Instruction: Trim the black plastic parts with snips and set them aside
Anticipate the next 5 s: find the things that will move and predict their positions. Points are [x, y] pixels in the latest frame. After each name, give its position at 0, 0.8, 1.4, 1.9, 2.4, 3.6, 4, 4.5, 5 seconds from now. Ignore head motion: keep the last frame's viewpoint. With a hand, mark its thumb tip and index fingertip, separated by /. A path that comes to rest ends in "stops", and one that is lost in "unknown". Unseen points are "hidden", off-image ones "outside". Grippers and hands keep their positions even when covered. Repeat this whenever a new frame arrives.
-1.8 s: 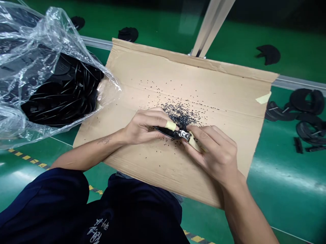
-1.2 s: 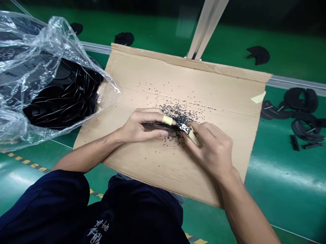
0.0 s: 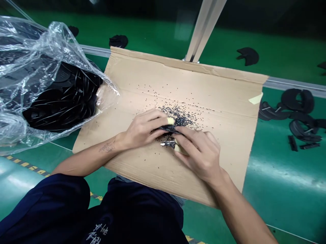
yellow-handled snips: [174, 146] [188, 138] [187, 139] [185, 140] [195, 137] [184, 135] [180, 140] [201, 138] [190, 139]
round black plastic assembly: [169, 130] [168, 135] [169, 138] [169, 142] [170, 141] [160, 48] [149, 44] stops
notched black plastic part: [249, 56] [249, 56] [249, 56] [249, 56] [249, 56] [249, 56] outside hidden [190, 149]
left hand: [168, 128]/[172, 124] [166, 130]/[174, 128] [167, 136]/[175, 130] [167, 139]/[175, 134] [166, 137]/[175, 133] [166, 37]/[164, 46] [233, 71]/[229, 69] [231, 71]/[225, 76] [116, 92]/[114, 91]
right hand: [173, 144]/[173, 135] [188, 135]/[185, 124] [184, 136]/[183, 126] [187, 135]/[184, 127] [187, 134]/[185, 127] [186, 137]/[187, 129] [179, 141]/[183, 135] [207, 134]/[205, 127] [189, 137]/[182, 132]

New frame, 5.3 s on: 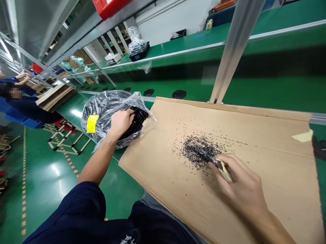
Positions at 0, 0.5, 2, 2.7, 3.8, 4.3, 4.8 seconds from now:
yellow-handled snips: [222, 169] [237, 164] [225, 176] [222, 178] [221, 180] [221, 178] [220, 168]
notched black plastic part: [208, 156] [220, 167] [202, 157] [199, 161] [195, 164] [196, 160] [197, 153]
black plastic disc: hidden [203, 155] [194, 159] [193, 164] [189, 170] [191, 166] [191, 157]
left hand: [133, 115]/[132, 115] [199, 154]/[200, 148] [205, 167]/[209, 157] [203, 171]/[207, 161] [201, 166]/[201, 168] [198, 157]/[203, 164] [201, 163]/[204, 155]
right hand: [214, 164]/[212, 160] [215, 161]/[215, 158] [209, 168]/[209, 166] [207, 170]/[205, 168] [209, 173]/[206, 171] [210, 170]/[207, 168] [218, 165]/[211, 159]

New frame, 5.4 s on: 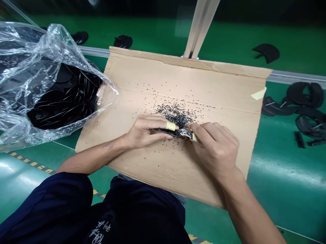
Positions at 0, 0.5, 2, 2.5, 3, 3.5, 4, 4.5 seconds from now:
yellow-handled snips: [190, 135] [189, 130] [192, 135] [189, 138] [194, 134] [196, 127] [192, 128] [195, 125]
notched black plastic part: [169, 132] [168, 130] [173, 134] [173, 139] [172, 135] [161, 91] [163, 47] [151, 44]
black plastic disc: [165, 131] [164, 130] [170, 134] [169, 138] [169, 135] [158, 90] [162, 46] hidden
left hand: [175, 138]/[179, 129] [173, 132]/[180, 124] [170, 131]/[176, 127] [170, 134]/[177, 132] [171, 135]/[177, 129] [148, 73]/[156, 82] [163, 37]/[161, 35] [179, 34]/[179, 38]
right hand: [199, 128]/[189, 127] [195, 124]/[189, 121] [195, 129]/[186, 125] [194, 128]/[187, 128] [196, 128]/[189, 127] [198, 126]/[193, 121] [197, 128]/[194, 125] [205, 126]/[198, 122]

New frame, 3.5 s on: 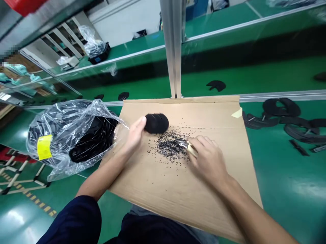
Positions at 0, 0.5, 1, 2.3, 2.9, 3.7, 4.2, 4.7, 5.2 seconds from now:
yellow-handled snips: [188, 147] [187, 149] [188, 146] [185, 150] [189, 151] [197, 145] [192, 148] stops
notched black plastic part: [157, 123] [156, 94] [148, 94] stops
black plastic disc: [153, 123] [155, 95] hidden [143, 96] stops
notched black plastic part: [216, 85] [216, 85] [216, 85] [209, 90] [174, 147] [180, 151] [177, 153] stops
black plastic disc: hidden hidden hidden hidden hidden [161, 131] [170, 149] stops
left hand: [145, 115]/[152, 119] [155, 90]/[154, 89] [162, 90]/[163, 92] [203, 90]/[208, 90] [144, 140]/[146, 139] [157, 131]/[154, 121] [172, 149]/[166, 143] [172, 149]/[165, 144] [171, 148]/[167, 146]
right hand: [190, 146]/[185, 143] [191, 149]/[187, 146] [196, 146]/[190, 143] [194, 150]/[187, 145] [178, 148]/[179, 143] [180, 145]/[187, 145] [177, 148]/[184, 149] stops

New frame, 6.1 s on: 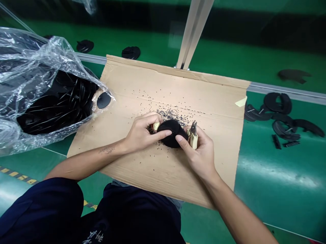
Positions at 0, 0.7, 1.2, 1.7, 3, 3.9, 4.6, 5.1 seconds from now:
yellow-handled snips: [193, 136] [193, 137] [188, 143] [188, 146] [190, 147] [190, 147] [184, 138] [185, 139]
notched black plastic part: [175, 134] [174, 135] [171, 136] [167, 138] [164, 136] stops
black plastic disc: [169, 132] [167, 134] [165, 136] [161, 137] stops
left hand: [172, 130]/[153, 131] [170, 132]/[174, 120] [169, 136]/[176, 129] [171, 143]/[174, 132] [153, 122]/[174, 136] [168, 138]/[174, 130] [168, 138]/[174, 132] [170, 141]/[174, 133]
right hand: [175, 132]/[182, 133] [176, 133]/[181, 132] [177, 137]/[175, 135] [175, 140]/[174, 138] [176, 142]/[176, 142] [178, 140]/[177, 137] [187, 132]/[179, 130] [189, 133]/[181, 133]

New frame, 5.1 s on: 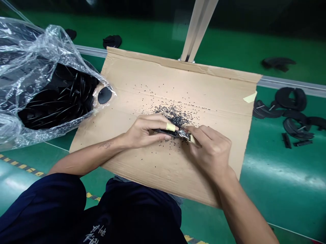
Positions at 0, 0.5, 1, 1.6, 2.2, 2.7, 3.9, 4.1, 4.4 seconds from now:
yellow-handled snips: [188, 137] [190, 132] [179, 148] [188, 137] [185, 139] [187, 132] [179, 136] [181, 135] [186, 133]
notched black plastic part: [169, 133] [166, 127] [170, 132] [171, 137] [172, 139] [171, 133] hidden hidden hidden
black plastic disc: [164, 132] [161, 126] [167, 132] [168, 136] [168, 138] [167, 133] hidden hidden hidden
curved black plastic part: [278, 64] [278, 64] [278, 64] [278, 64] [278, 64] [278, 64] [278, 64] outside outside
left hand: [173, 139]/[178, 130] [167, 126]/[174, 124] [166, 127]/[174, 126] [169, 135]/[175, 131] [170, 139]/[176, 133] [170, 134]/[174, 130] [239, 78]/[233, 77] [268, 69]/[255, 75] [257, 57]/[250, 61]
right hand: [193, 130]/[185, 130] [188, 130]/[183, 125] [181, 137]/[176, 138] [192, 129]/[183, 127] [191, 129]/[186, 131] [195, 127]/[187, 121] [189, 136]/[183, 133] [187, 137]/[184, 133] [193, 134]/[188, 130]

